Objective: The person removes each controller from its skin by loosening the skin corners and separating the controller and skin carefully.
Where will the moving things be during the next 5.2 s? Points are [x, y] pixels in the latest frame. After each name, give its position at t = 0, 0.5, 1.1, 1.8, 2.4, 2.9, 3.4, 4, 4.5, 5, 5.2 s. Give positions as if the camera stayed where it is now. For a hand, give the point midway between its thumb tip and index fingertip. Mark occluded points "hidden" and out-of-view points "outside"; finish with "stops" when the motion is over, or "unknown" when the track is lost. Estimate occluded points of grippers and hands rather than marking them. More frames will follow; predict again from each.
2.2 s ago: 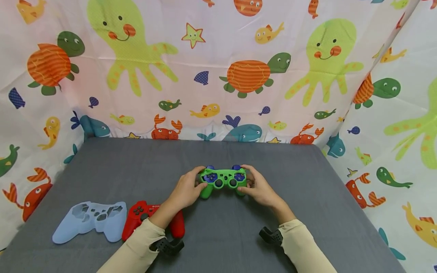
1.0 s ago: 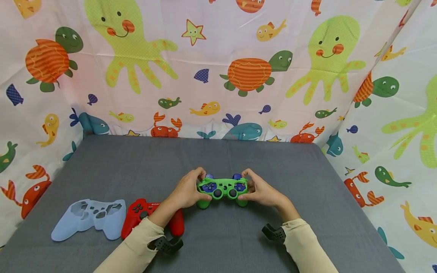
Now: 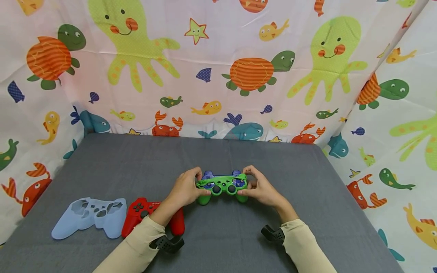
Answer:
left hand: [207, 187] [207, 188] [205, 185] [212, 184] [215, 185] [218, 183] [218, 184] [218, 184] [219, 194] stops

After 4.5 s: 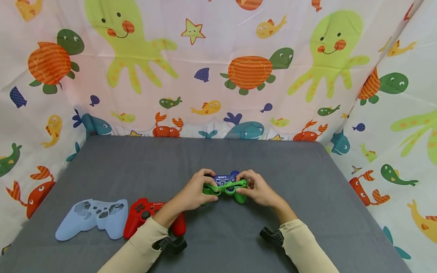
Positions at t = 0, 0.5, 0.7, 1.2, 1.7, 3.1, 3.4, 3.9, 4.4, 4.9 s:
left hand: [220, 193] [218, 192] [218, 191] [219, 191] [218, 191] [215, 187] [211, 188] [209, 191] [210, 184] [211, 185]

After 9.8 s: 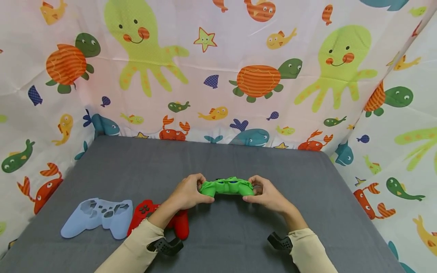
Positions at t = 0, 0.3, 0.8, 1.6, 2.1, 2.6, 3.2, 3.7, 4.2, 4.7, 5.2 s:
left hand: [211, 192] [211, 192] [210, 192] [211, 190] [210, 183] [210, 187] [211, 189] stops

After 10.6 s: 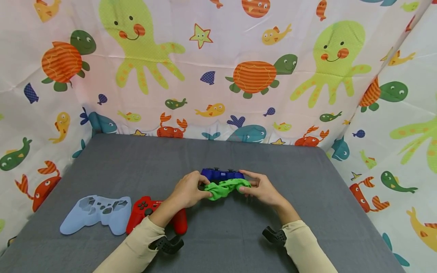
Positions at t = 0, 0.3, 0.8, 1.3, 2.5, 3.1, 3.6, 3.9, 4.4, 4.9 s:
green silicone controller skin: [225, 187] [227, 189] [230, 193] [231, 193] [230, 196] [234, 194] [241, 201] [241, 202] [241, 199] [239, 197]
left hand: [214, 190] [215, 191] [219, 190] [212, 177] [209, 178] [208, 174] [208, 178] [208, 178] [207, 175] [207, 173]
right hand: [240, 179] [240, 179] [240, 180] [240, 181] [241, 180] [243, 182] [242, 186] [242, 188] [244, 187] [247, 186]

